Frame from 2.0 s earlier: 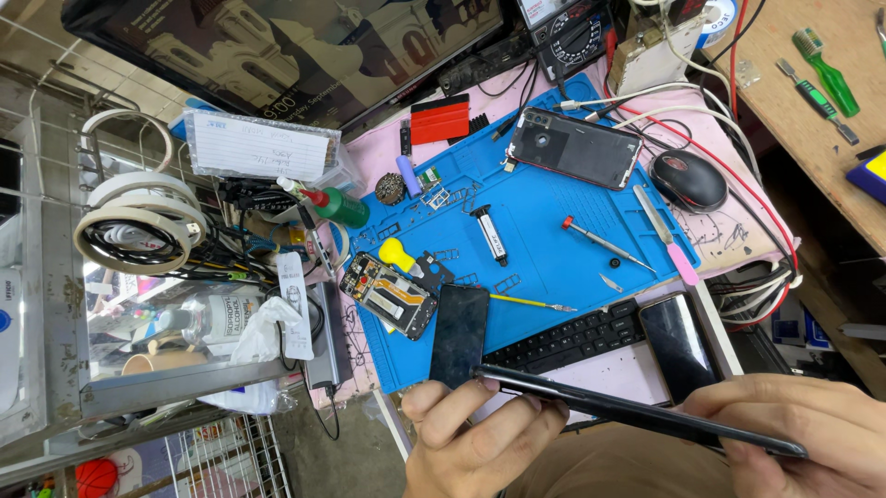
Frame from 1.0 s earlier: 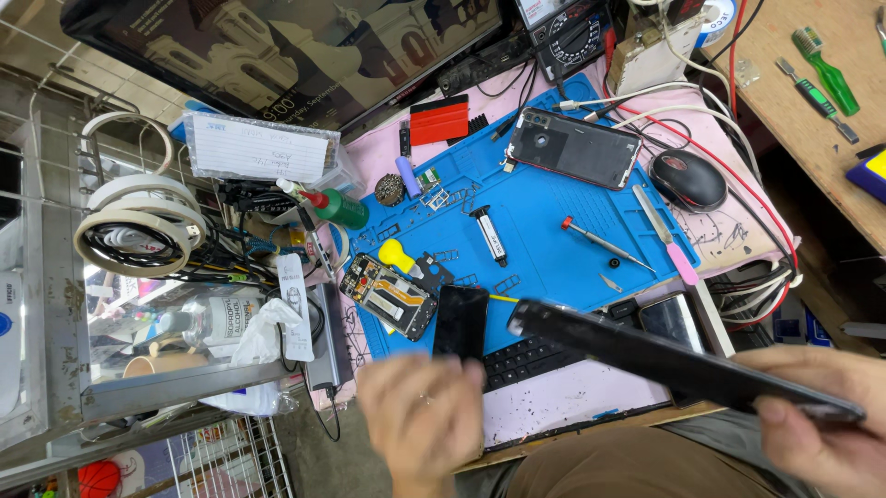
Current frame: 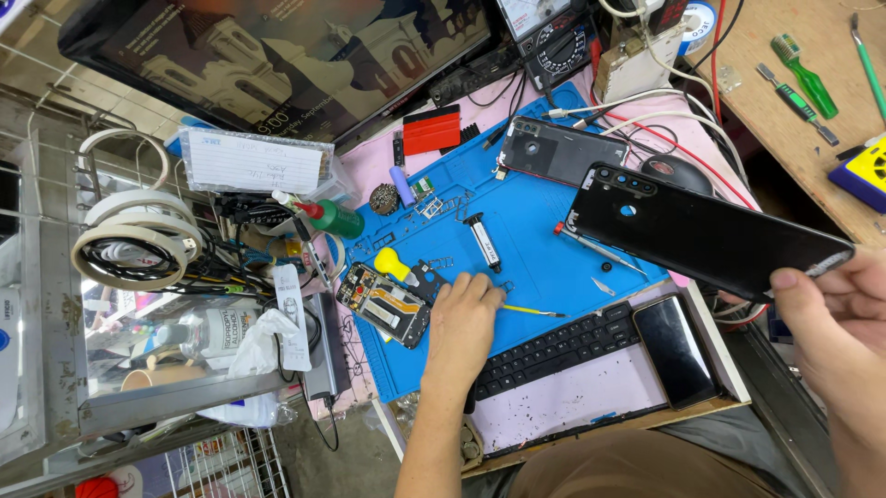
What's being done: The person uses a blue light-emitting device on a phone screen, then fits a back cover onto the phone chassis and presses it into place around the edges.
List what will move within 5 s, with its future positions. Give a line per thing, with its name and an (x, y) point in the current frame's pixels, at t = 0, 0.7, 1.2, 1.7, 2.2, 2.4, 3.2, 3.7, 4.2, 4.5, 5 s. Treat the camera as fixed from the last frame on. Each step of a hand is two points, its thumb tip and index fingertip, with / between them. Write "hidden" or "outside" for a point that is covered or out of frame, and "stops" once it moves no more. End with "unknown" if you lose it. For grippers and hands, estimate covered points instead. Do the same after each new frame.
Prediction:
black phone back cover: (703, 237) (672, 239) (658, 248) (656, 258) (656, 258) (653, 265) (645, 307) (636, 339) (634, 352) (633, 356) (628, 358)
left hand: (495, 305)/(500, 296) (504, 293)/(499, 291) (511, 297)/(497, 300) (516, 292)/(503, 291) (519, 313)/(519, 299) (528, 350)/(526, 331) (546, 374)/(535, 363) (546, 374)/(544, 357) (543, 377)/(549, 357) (553, 379)/(547, 359) (543, 383)/(549, 367)
right hand: (781, 273)/(782, 275) (735, 278)/(741, 252) (721, 288)/(721, 264) (722, 294)/(719, 261) (724, 295)/(719, 260) (722, 307)/(721, 275) (726, 344)/(720, 312) (726, 375)/(721, 343) (725, 396)/(711, 360) stops

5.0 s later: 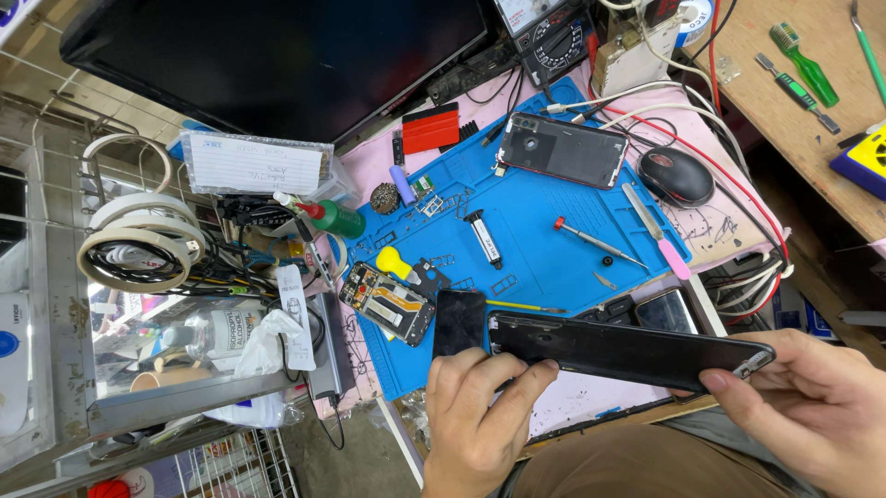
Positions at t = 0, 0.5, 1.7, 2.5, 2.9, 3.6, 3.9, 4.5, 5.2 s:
black phone back cover: (627, 353) (705, 310) (671, 297) (613, 318) (608, 320) (604, 326) (600, 329) stops
left hand: (543, 379)/(549, 363) (539, 331)/(538, 326) (510, 294)/(504, 269) (538, 301)/(550, 267) (554, 296)/(554, 277) (554, 300)/(559, 282) (553, 296)/(552, 281) stops
right hand: (722, 385)/(712, 354) (784, 342)/(773, 321) (760, 331)/(754, 309) (691, 340)/(685, 322) (683, 341)/(684, 331) (677, 348)/(673, 334) (674, 347)/(671, 335) (668, 345)/(671, 339) (664, 354)/(677, 354)

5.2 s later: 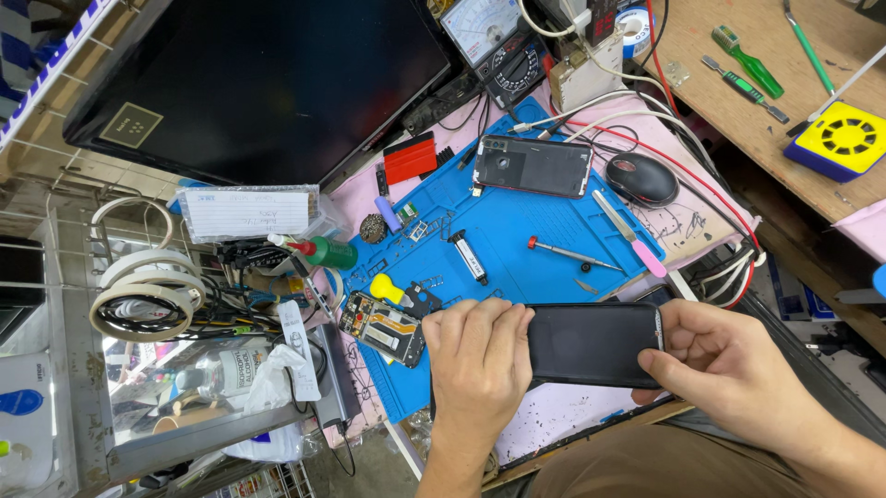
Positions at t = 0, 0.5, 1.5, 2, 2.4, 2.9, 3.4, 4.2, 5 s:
black phone back cover: (570, 343) (568, 350) (576, 385) (581, 361) (573, 339) (551, 330) (545, 337) (548, 346) (540, 378)
smartphone chassis with screen: (440, 353) (440, 353) (440, 353) (450, 368) (447, 368) (456, 371) (513, 351) (525, 349) (519, 384)
left hand: (528, 315)/(518, 307) (525, 320)/(522, 313) (537, 358)/(546, 328) (465, 371)/(417, 346) (487, 391)/(423, 345) (478, 394)/(444, 343) (554, 386)/(496, 332) (565, 371)/(505, 332) (521, 365)/(467, 307)
right hand: (646, 359)/(660, 358) (644, 363)/(642, 353) (583, 372)/(554, 361) (595, 344)/(567, 342) (588, 327)/(567, 324) (569, 353)/(556, 321) (556, 379)/(545, 332) (558, 390)/(547, 338) (571, 434)/(537, 362)

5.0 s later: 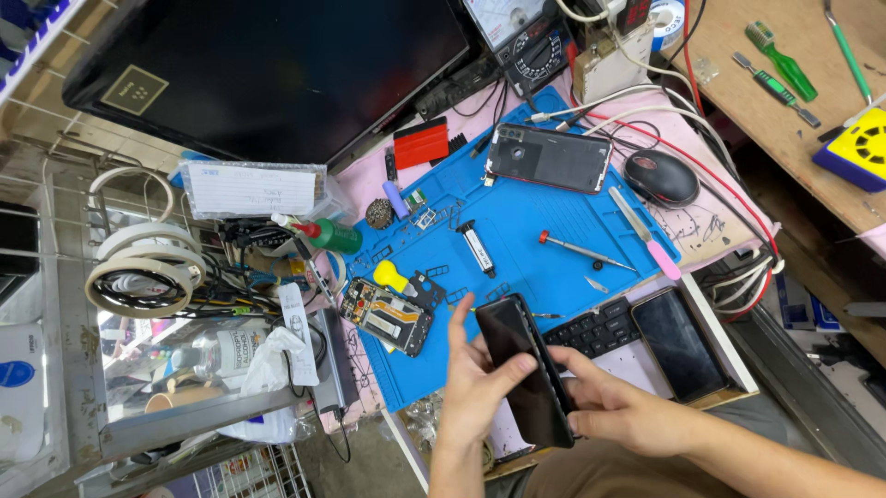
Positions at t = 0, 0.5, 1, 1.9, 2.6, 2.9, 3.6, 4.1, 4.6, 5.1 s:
black phone back cover: (544, 365) (544, 356) (535, 352) (540, 351) (538, 405) (570, 431) (582, 435) (551, 411) (550, 404) (536, 412)
smartphone chassis with screen: (523, 371) (522, 360) (517, 354) (531, 354) (531, 408) (563, 435) (575, 439) (548, 415) (549, 402) (534, 411)
left hand: (527, 352)/(472, 291) (527, 340)/(462, 290) (554, 372)/(482, 316) (505, 353)/(482, 321) (512, 384)/(507, 343) (535, 410)/(529, 377) (564, 415)/(552, 390) (530, 393)/(519, 375) (531, 405)/(525, 392) (537, 414)/(522, 403)
right hand: (572, 422)/(540, 349) (573, 411)/(537, 340) (563, 410)/(542, 340) (566, 432)/(547, 338) (589, 470)/(533, 396) (583, 424)/(565, 422) (591, 428)/(591, 422) (592, 429)/(572, 408) (600, 420)/(559, 384) (597, 432)/(555, 402)

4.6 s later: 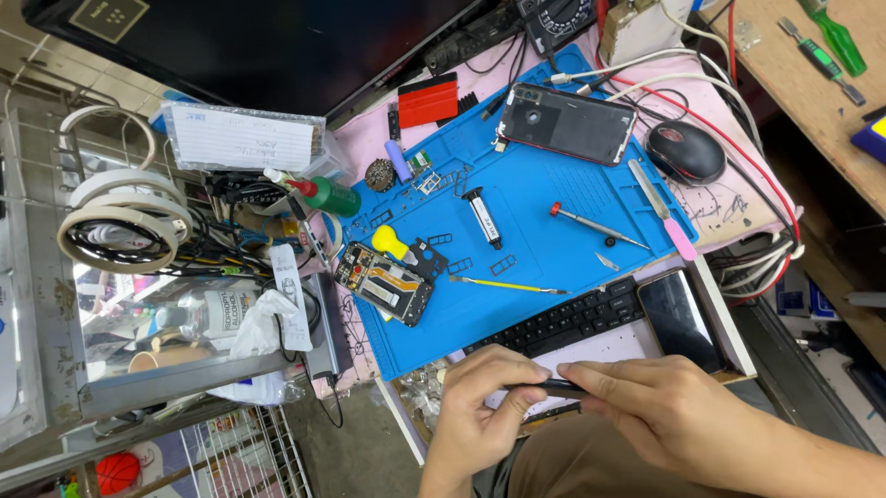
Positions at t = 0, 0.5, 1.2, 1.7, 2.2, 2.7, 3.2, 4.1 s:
black phone back cover: (558, 389) (544, 396) (551, 400) (553, 386) (554, 389) (557, 386) (570, 390) (578, 398)
smartphone chassis with screen: (558, 386) (543, 394) (549, 398) (553, 380) (554, 385) (557, 382) (567, 376) (578, 385)
left hand: (538, 389)/(534, 374) (546, 398)/(532, 386) (553, 404)/(541, 390) (506, 391)/(492, 377) (533, 397)/(521, 385) (537, 404)/(522, 346) (534, 402)/(523, 372) (536, 409)/(522, 376)
right hand: (608, 407)/(569, 368) (605, 420)/(566, 387) (618, 421)/(574, 389) (628, 392)/(595, 356) (616, 411)/(575, 368) (587, 389)/(563, 367) (609, 418)/(575, 363) (619, 370)/(568, 350)

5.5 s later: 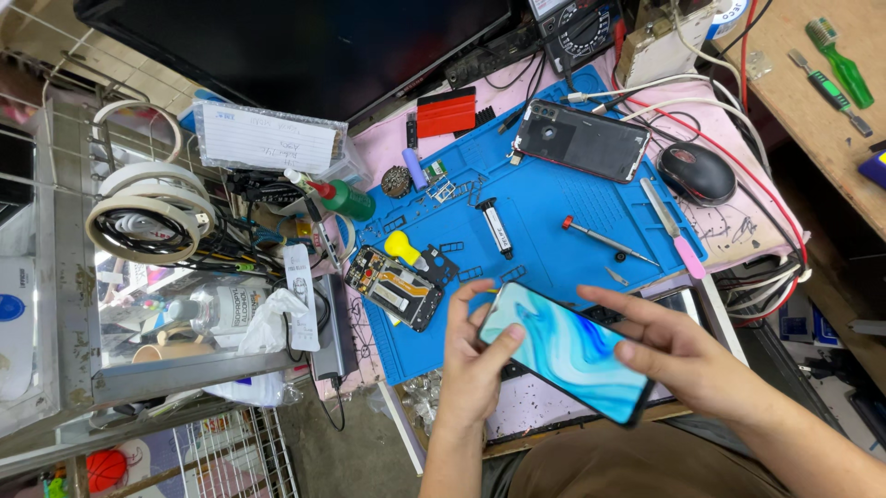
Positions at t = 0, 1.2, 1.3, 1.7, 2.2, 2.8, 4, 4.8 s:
black phone back cover: (565, 357) (546, 322) (550, 326) (541, 342) (550, 354) (551, 329) (533, 297) (550, 331)
smartphone chassis with screen: (565, 353) (545, 322) (548, 326) (538, 340) (550, 355) (551, 328) (527, 298) (545, 332)
left hand: (521, 330)/(490, 283) (532, 324)/(531, 301) (528, 322)/(533, 305) (521, 324)/(512, 314) (556, 344)/(535, 316) (541, 300)/(510, 260) (582, 326)/(474, 264) (557, 335)/(500, 281)
right hand: (617, 347)/(587, 297) (582, 348)/(581, 272) (585, 339)/(589, 267) (614, 331)/(593, 294) (628, 354)/(574, 325) (627, 322)/(591, 299) (591, 362)/(567, 312) (561, 304)/(541, 258)

